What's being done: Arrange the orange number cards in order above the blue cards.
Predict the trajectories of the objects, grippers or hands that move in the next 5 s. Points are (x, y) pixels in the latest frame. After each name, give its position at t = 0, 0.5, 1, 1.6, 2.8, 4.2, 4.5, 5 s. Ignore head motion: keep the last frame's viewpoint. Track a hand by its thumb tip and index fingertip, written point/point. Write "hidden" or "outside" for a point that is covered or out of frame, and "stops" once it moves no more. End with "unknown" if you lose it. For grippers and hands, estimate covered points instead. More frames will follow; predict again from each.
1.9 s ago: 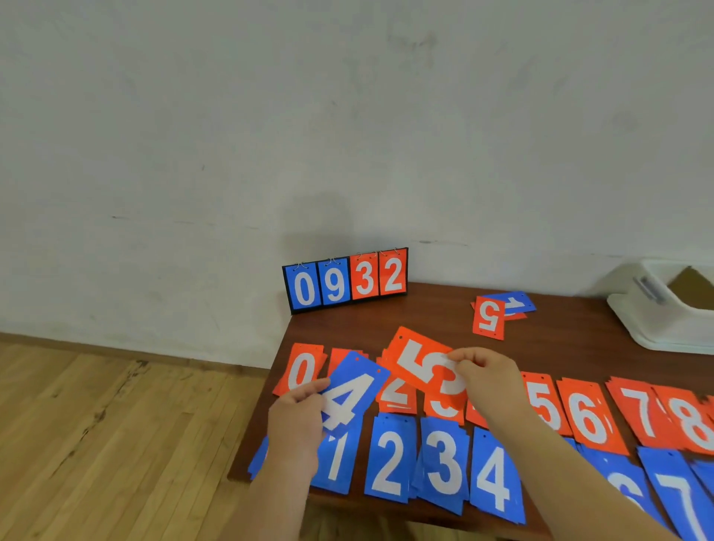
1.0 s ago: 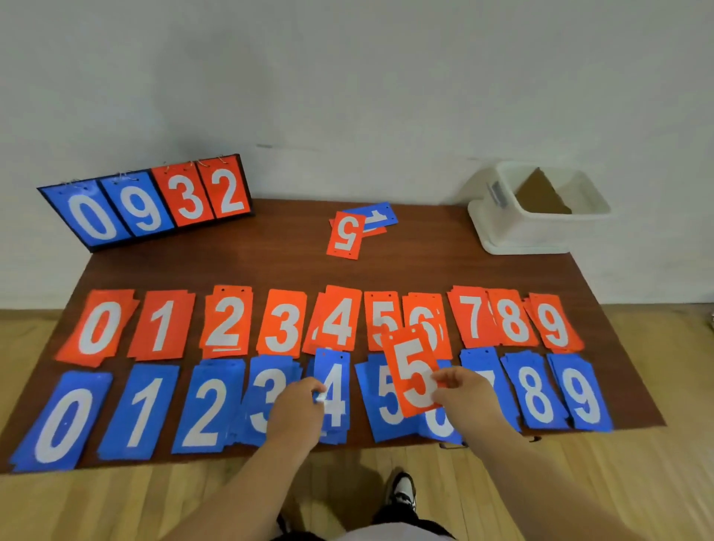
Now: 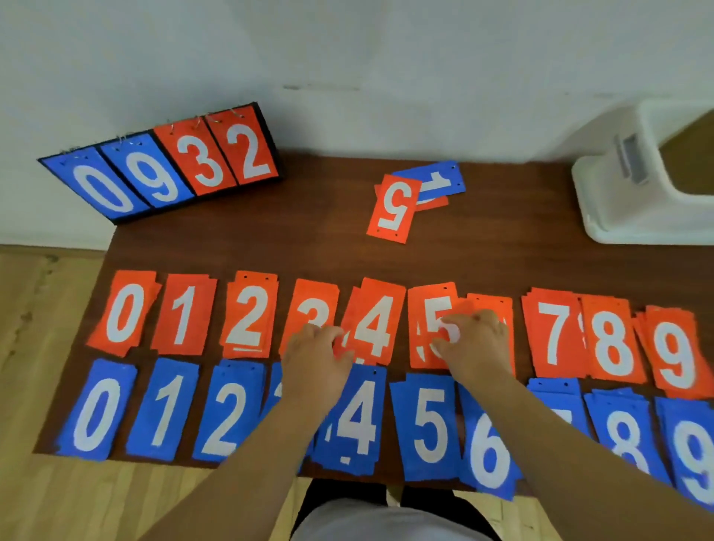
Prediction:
orange number 5 card: (394, 207) (397, 203) (398, 210) (386, 213) (400, 484) (232, 403) (236, 453) (394, 375)
blue number 1 card: (433, 181) (433, 181) (425, 177) (452, 205) outside (124, 419) (161, 411) (190, 380)
left hand: (353, 345)/(343, 329) (408, 217)/(378, 188) (407, 221)/(389, 198) (390, 222)/(388, 210) (373, 487)/(396, 485) (133, 361)/(140, 340) (167, 348)/(180, 339) (190, 346)/(205, 328)
right hand: (435, 336)/(444, 318) (445, 203)/(456, 198) (427, 187)/(454, 182) (464, 215)/(480, 219) (571, 480)/(561, 471) (240, 397)/(224, 392) (226, 425)/(216, 422) (386, 406)/(395, 382)

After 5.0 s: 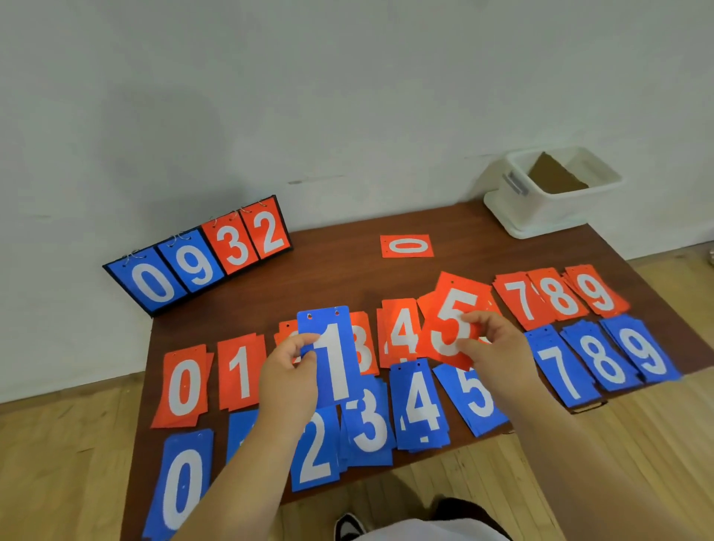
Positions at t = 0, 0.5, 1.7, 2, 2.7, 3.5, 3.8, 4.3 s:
blue number 1 card: (330, 356) (363, 367) (281, 427) (251, 463) (250, 454) stops
orange number 0 card: (407, 245) (407, 245) (407, 245) (407, 245) (407, 245) (404, 246) (405, 249) (342, 288)
left hand: (307, 349)/(316, 331) (343, 362)/(349, 345) (260, 429)/(260, 410) (230, 464)/(234, 443) (284, 363)/(275, 347) (405, 264)/(394, 245) (405, 269)/(395, 253) (341, 286)/(329, 278)
right hand: (458, 339)/(460, 318) (470, 314)/(462, 303) (295, 404)/(286, 397) (266, 436)/(262, 428) (359, 347)/(360, 337) (419, 245)/(426, 237) (420, 240)/(420, 232) (361, 280)/(359, 272)

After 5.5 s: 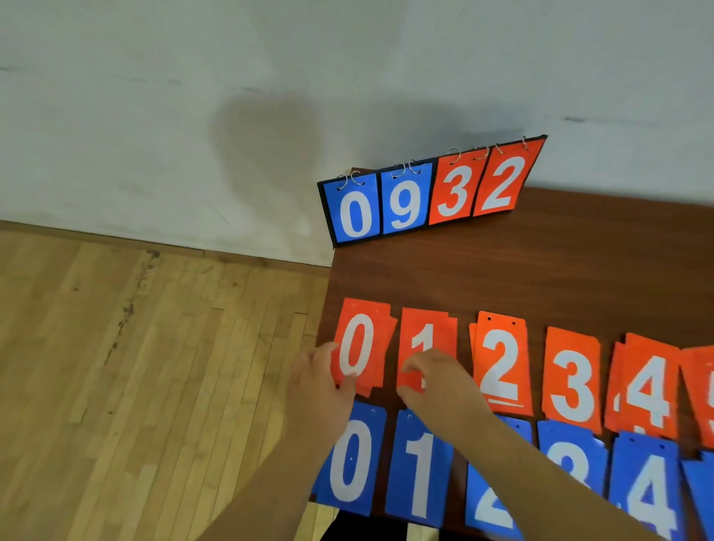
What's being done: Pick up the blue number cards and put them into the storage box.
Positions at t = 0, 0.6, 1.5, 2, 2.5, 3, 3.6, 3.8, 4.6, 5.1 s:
blue number 1 card: (419, 471) (419, 471) (419, 471) (419, 471) (431, 463) (433, 468) (448, 504) (493, 518) hidden hidden
stack of blue cards topped by 0: (351, 460) (346, 454) (337, 443) (488, 463) (653, 494) (610, 505) (594, 498) (640, 521) (647, 538) outside
stack of blue 2 cards: (494, 496) (494, 496) (494, 496) (494, 496) (494, 496) (494, 496) (494, 496) (494, 496) (494, 496) (513, 472)
left hand: (354, 368)/(336, 340) (323, 456)/(300, 410) (318, 454)/(315, 432) (453, 472)/(477, 442) (446, 468)/(401, 437) (454, 482)/(414, 422) (437, 493)/(433, 468) (485, 498)/(471, 464) (558, 486)/(539, 440) (518, 479)/(479, 421)
right hand: (400, 385)/(400, 370) (375, 510)/(374, 446) (349, 454)/(349, 421) (504, 486)/(498, 475) (679, 508)/(667, 498) (628, 513)/(620, 505) (608, 493)/(597, 494) (642, 527)/(633, 512) outside outside

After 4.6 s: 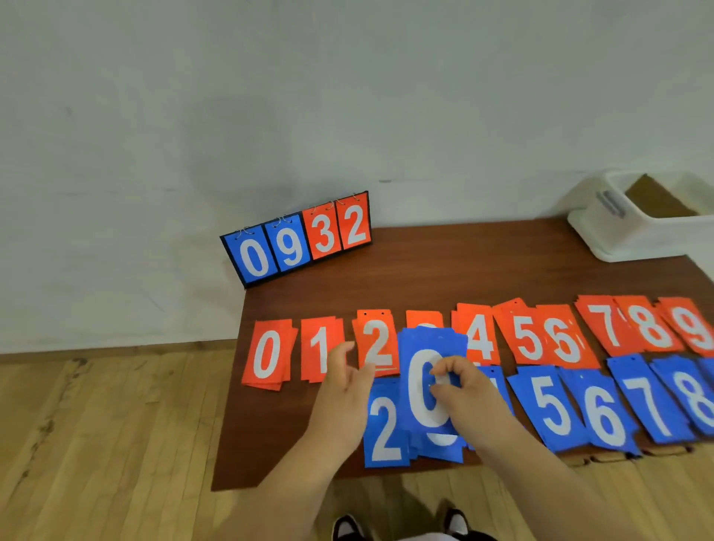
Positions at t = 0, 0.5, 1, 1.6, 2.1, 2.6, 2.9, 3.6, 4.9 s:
stack of blue cards topped by 0: (431, 383) (514, 414) (517, 409) (489, 406) (434, 367) (473, 372) (539, 394) (574, 415) (506, 430)
stack of blue 2 cards: (386, 426) (392, 413) (387, 427) (374, 421) (393, 386) hidden hidden hidden hidden
stack of blue 3 cards: (441, 446) (441, 446) (441, 446) (441, 446) (441, 446) (441, 446) (444, 413) (443, 419) (470, 425)
left hand: (369, 360)/(361, 343) (399, 419)/(365, 383) (398, 428)/(375, 403) (372, 418)/(369, 392) (386, 367)/(392, 340) (456, 342)/(455, 319) (447, 415)/(422, 381) (448, 432)/(427, 396) (463, 424)/(480, 409)
right hand: (438, 386)/(431, 377) (523, 414)/(517, 410) (519, 406)/(518, 401) (492, 401)/(489, 397) (440, 371)/(435, 362) (475, 376)/(475, 369) (552, 400)/(544, 392) (581, 413)/(576, 408) (510, 434)/(497, 414)

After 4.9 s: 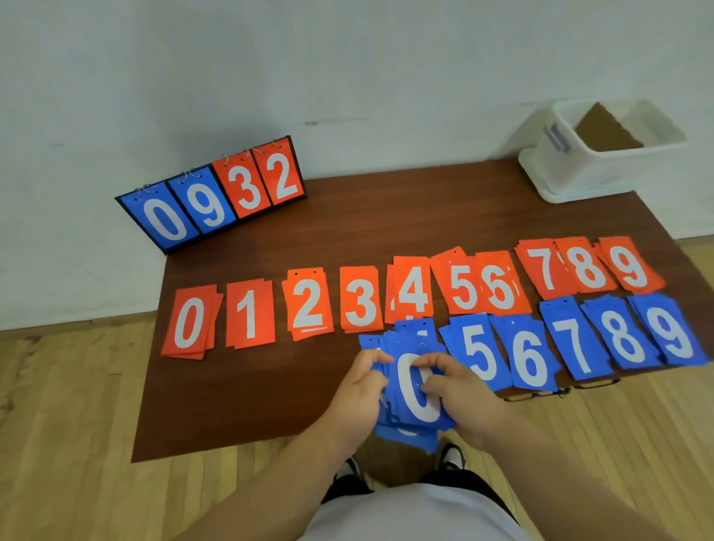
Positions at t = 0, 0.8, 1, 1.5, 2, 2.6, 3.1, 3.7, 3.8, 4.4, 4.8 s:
blue number 4 card: (417, 329) (430, 359) (428, 366) (426, 370) (423, 341) hidden hidden hidden hidden hidden hidden
stack of blue cards topped by 0: (417, 384) (547, 365) (549, 364) (528, 359) (483, 336) (494, 344) (592, 334) (611, 344) (608, 343) (543, 334) (544, 347)
stack of blue 5 cards: (476, 351) (476, 351) (476, 351) (476, 351) hidden hidden (482, 350) (477, 352) (475, 352) (490, 327) hidden
left hand: (374, 381)/(392, 365) (437, 378)/(396, 342) (442, 386)/(396, 351) (436, 390)/(412, 351) (423, 351)/(422, 317) (454, 319)/(479, 315) (493, 353)/(449, 328) (493, 367)/(462, 341) (488, 366)/(463, 343) (488, 343)/(485, 311) (533, 321)/(531, 325)
right hand: (423, 386)/(411, 368) (557, 361)/(544, 349) (559, 359)/(545, 347) (535, 358)/(524, 344) (489, 340)/(478, 323) (498, 348)/(486, 334) (600, 335)/(589, 322) (619, 344)/(607, 331) (616, 343)/(605, 330) (551, 338)/(542, 322) (544, 351)/(532, 335)

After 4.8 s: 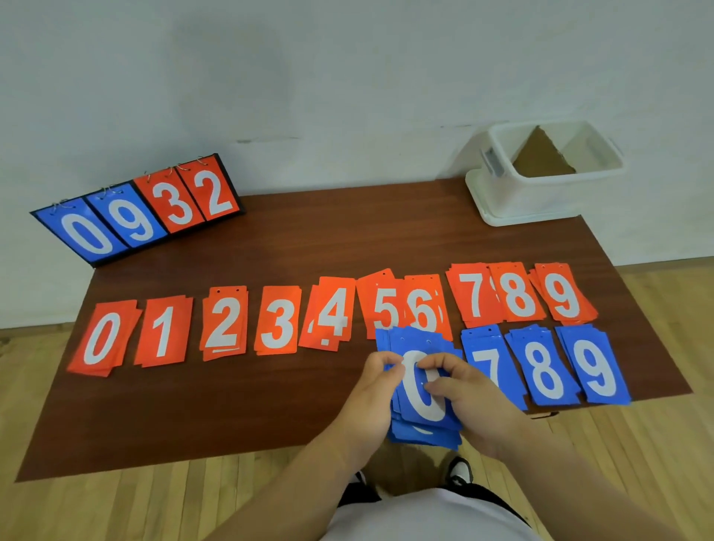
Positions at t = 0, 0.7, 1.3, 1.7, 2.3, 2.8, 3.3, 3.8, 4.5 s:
stack of blue cards topped by 0: (421, 384) (560, 358) (569, 367) (537, 374) (495, 382) (565, 363) (625, 350) (605, 348) (564, 355)
stack of blue 6 cards: hidden (443, 378) (440, 379) (444, 396) (460, 383) hidden hidden hidden hidden
stack of blue 7 cards: (491, 363) (491, 363) (491, 363) (491, 363) (491, 363) (491, 363) (516, 366) (510, 379) (551, 363)
left hand: (403, 357)/(407, 360) (461, 390)/(413, 359) (460, 398)/(424, 362) (448, 398)/(439, 379) (447, 380)/(468, 359) (498, 369)/(471, 349) (519, 376)/(479, 348) (488, 383)/(481, 361) (524, 343)/(536, 329)
right hand: (427, 387)/(417, 369) (569, 359)/(558, 346) (577, 366)/(564, 353) (544, 372)/(533, 359) (499, 385)/(485, 371) (577, 365)/(565, 351) (632, 348)/(620, 338) (610, 346)/(599, 336) (571, 357)/(562, 345)

